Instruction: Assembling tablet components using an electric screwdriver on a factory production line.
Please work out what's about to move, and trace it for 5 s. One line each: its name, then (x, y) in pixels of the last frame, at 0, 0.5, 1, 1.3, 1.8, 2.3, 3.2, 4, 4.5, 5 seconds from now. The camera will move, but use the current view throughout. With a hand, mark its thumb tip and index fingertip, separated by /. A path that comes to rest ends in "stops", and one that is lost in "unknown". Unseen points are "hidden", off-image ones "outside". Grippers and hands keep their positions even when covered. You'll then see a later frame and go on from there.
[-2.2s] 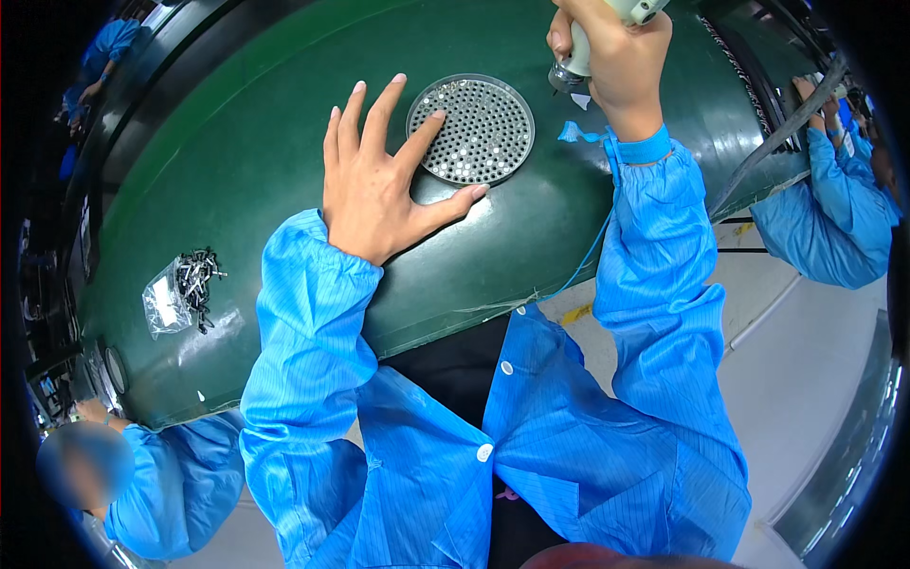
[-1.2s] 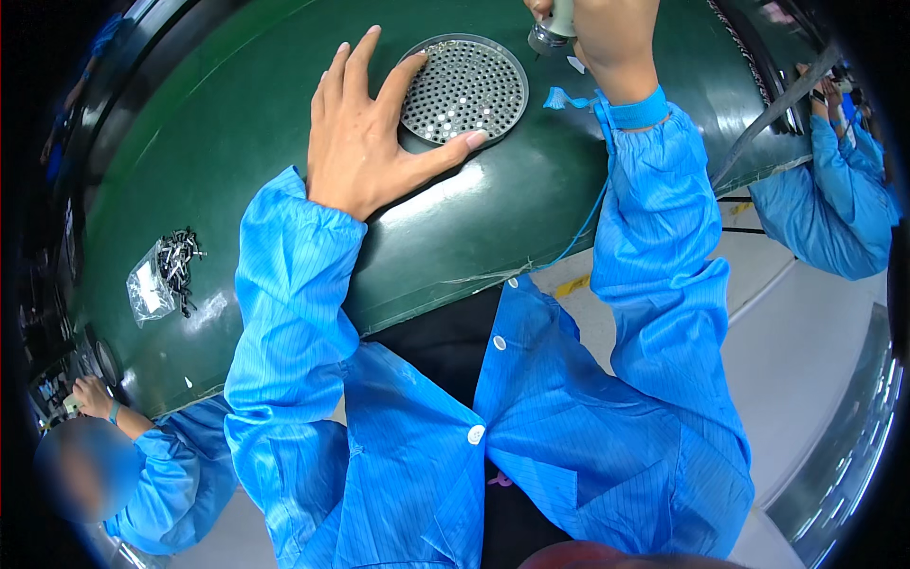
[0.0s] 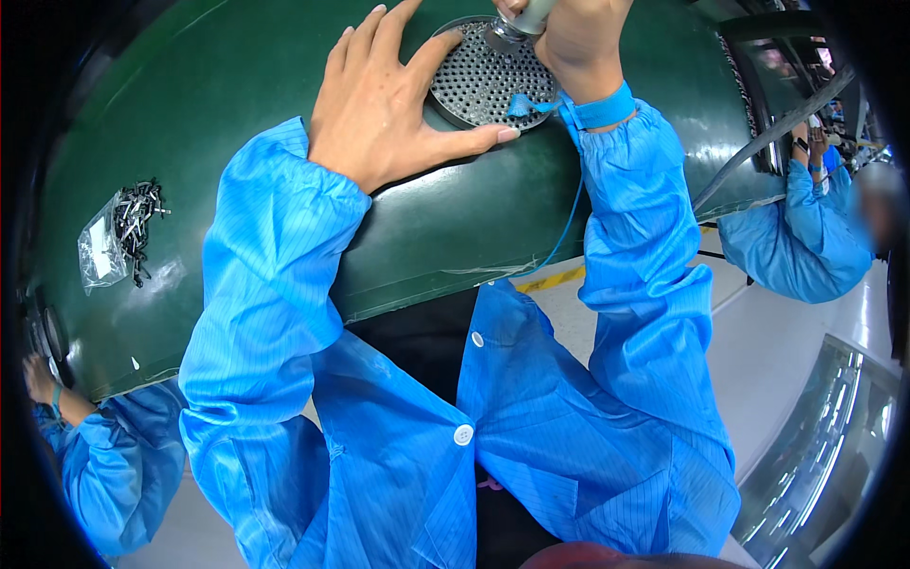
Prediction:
white electric screwdriver: (526, 17) (522, 25) (518, 26) (517, 26) (535, 16) (622, 15) (626, 26) (626, 30) (630, 32) (633, 34)
left hand: (491, 136)/(464, 30) (502, 139)/(460, 26) (500, 140)/(458, 26) (488, 117)/(444, 24) (490, 138)/(448, 17) (476, 138)/(471, 21) (486, 128)/(488, 28) (477, 129)/(478, 31) (485, 128)/(487, 31) (488, 135)/(482, 49)

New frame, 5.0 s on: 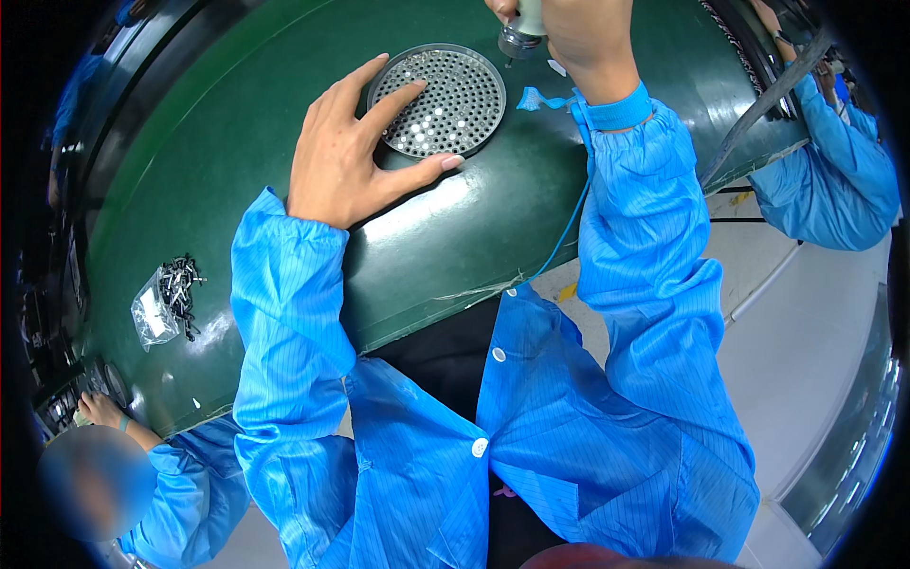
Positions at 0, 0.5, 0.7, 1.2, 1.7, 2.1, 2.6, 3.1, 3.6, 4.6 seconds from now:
left hand: (445, 163)/(415, 85) (446, 135)/(420, 51) (445, 130)/(422, 58) (441, 144)/(425, 74) (410, 144)/(390, 104) (391, 107)/(385, 94) (409, 138)/(391, 85) (416, 149)/(396, 90) (423, 159)/(422, 89) (433, 165)/(430, 87)

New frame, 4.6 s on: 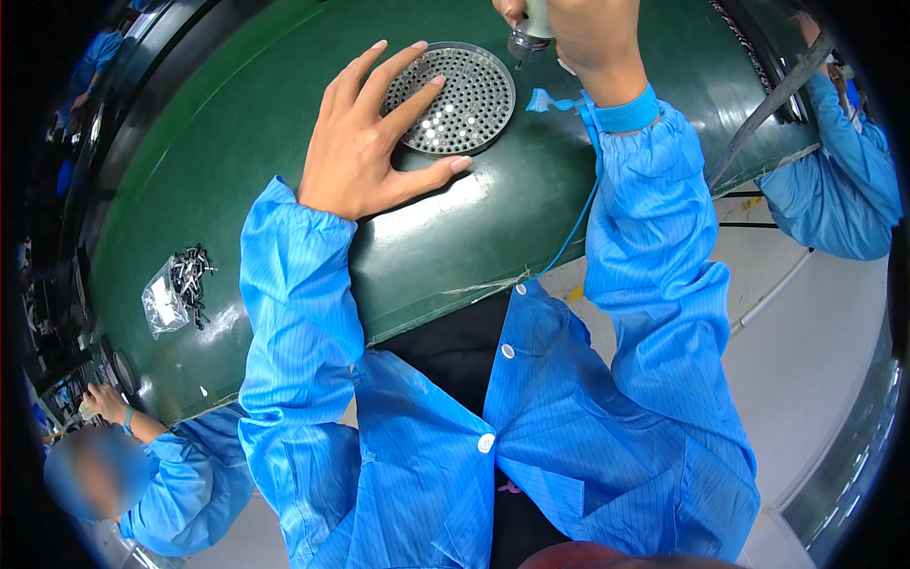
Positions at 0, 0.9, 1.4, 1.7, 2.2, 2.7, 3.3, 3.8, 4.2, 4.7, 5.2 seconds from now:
round perforated screw tray: (448, 98) (453, 72) (389, 76) stops
white electric screwdriver: (536, 23) outside outside outside outside outside (193, 114) (180, 158) (191, 177) (190, 168) (185, 172)
black tablet frame with silver panel: hidden outside outside (290, 24) (298, 245) stops
small black and silver flex part: hidden hidden hidden hidden hidden (190, 313) (236, 155) (237, 163) hidden hidden hidden
left hand: (447, 159)/(445, 82) (442, 101)/(388, 3) outside/(301, 16) (243, 15)/(230, 14) (294, 279)/(254, 247) (187, 318)/(182, 324) (223, 168)/(232, 161) (225, 170)/(235, 158) (216, 172)/(224, 167) stops
right hand: outside outside outside outside outside outside (139, 87)/(140, 91) (127, 121)/(132, 132) (126, 116)/(131, 133) (128, 110)/(133, 125) (123, 117)/(130, 132)

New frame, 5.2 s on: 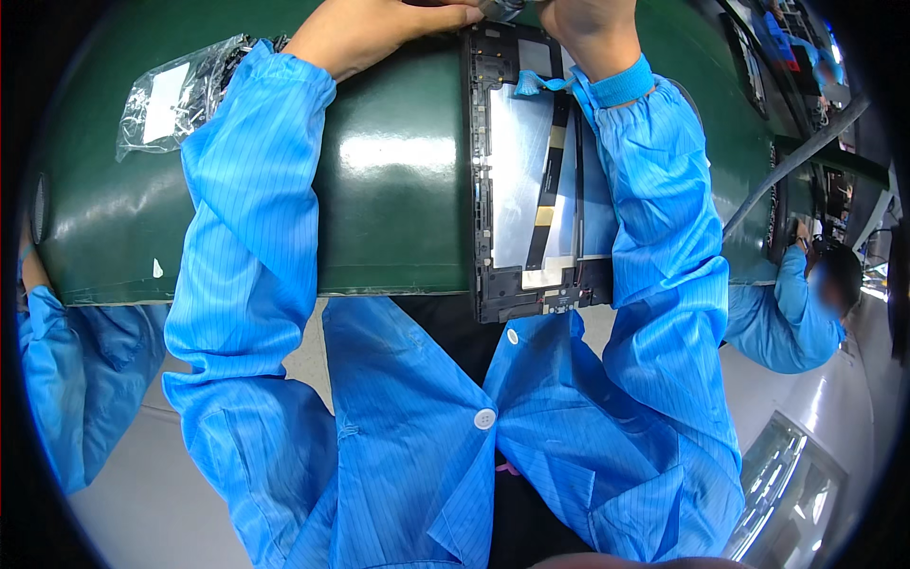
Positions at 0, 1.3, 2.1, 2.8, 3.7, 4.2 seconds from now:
white electric screwdriver: (506, 6) outside (789, 124) (682, 94) (686, 104) (702, 87)
black tablet frame with silver panel: (543, 174) (543, 174) outside hidden outside outside
left hand: (468, 15)/(466, 18) (510, 305)/(524, 216) outside (429, 23)/(434, 16) (454, 28)/(460, 18) (155, 100)/(142, 77)
right hand: outside outside (770, 88)/(765, 91) (718, 28)/(695, 23) (724, 39)/(703, 40) (729, 33)/(713, 20)

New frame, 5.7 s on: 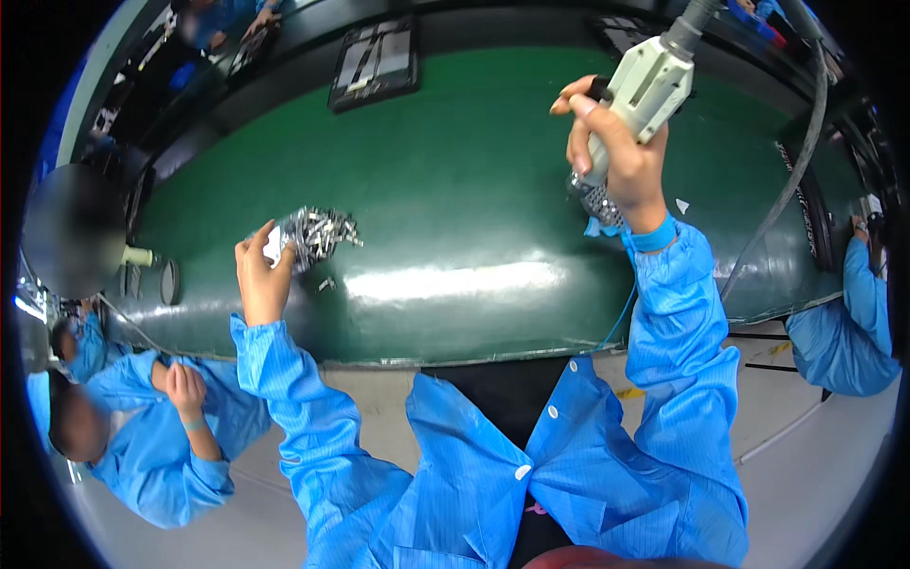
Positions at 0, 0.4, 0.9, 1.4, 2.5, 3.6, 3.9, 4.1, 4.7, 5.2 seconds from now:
white electric screwdriver: (640, 100) (658, 102) (651, 98) (673, 84) (633, 96) (448, 161) (444, 168) (445, 166) (442, 161) (440, 155)
black tablet frame with silver panel: (626, 34) (626, 34) (631, 54) (463, 134) (506, 270) stops
small black and silver flex part: hidden hidden hidden hidden (357, 264) (464, 171) (458, 175) stops
left hand: (284, 242)/(272, 226) (573, 34)/(526, 35) (617, 33)/(575, 16) (400, 129)/(388, 114) (347, 262)/(343, 262) (450, 174)/(452, 170) (448, 175)/(454, 176) (448, 175)/(453, 175) (449, 174)/(455, 175) (444, 174)/(448, 170)
right hand: (576, 100)/(567, 92) (597, 97)/(594, 94) (612, 98)/(614, 86) (613, 80)/(607, 80) (592, 90)/(564, 81) (409, 88)/(407, 94) (407, 93)/(406, 98) (407, 96)/(405, 99) (396, 94)/(402, 113) (390, 99)/(400, 113)

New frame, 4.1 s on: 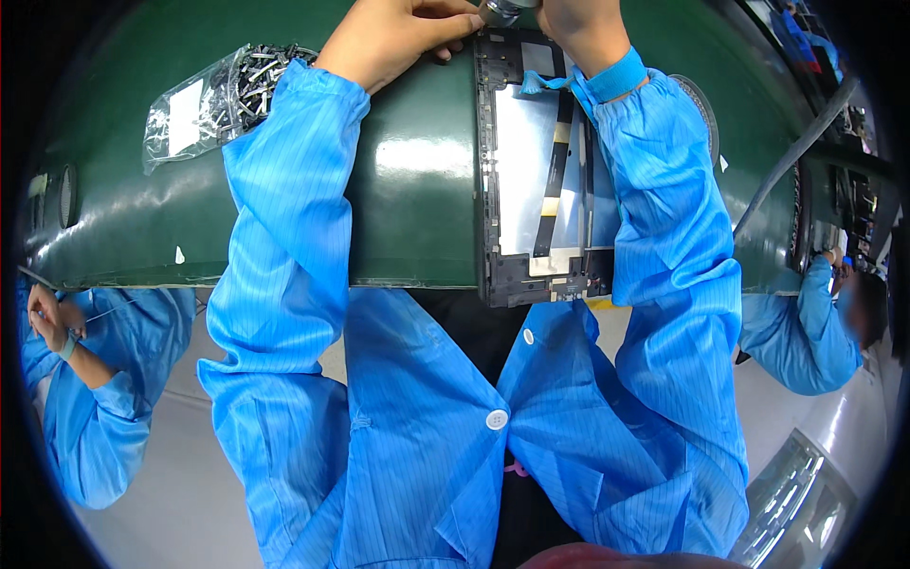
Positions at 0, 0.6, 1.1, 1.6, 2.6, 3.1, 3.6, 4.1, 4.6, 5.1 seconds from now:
round perforated screw tray: (688, 121) (688, 121) (688, 121) (688, 121) (688, 121) (681, 158) (680, 150) stops
white electric screwdriver: (506, 7) outside outside outside (772, 147) (759, 148) (744, 145) stops
black tablet frame with silver panel: (549, 171) (549, 171) (549, 171) (556, 172) outside stops
left hand: (473, 23)/(475, 26) (473, 22)/(474, 26) (468, 20)/(467, 19) (547, 284)/(531, 206) (630, 30)/outside (627, 185)/(673, 93) (629, 178)/(671, 93) (637, 178)/(673, 96) (633, 179)/(674, 102) (634, 177)/(676, 104)
right hand: outside outside outside outside (798, 107)/(799, 86) (801, 105)/(797, 87) (810, 104)/(799, 84) (809, 108)/(802, 87) (807, 103)/(798, 83) (805, 101)/(798, 82)

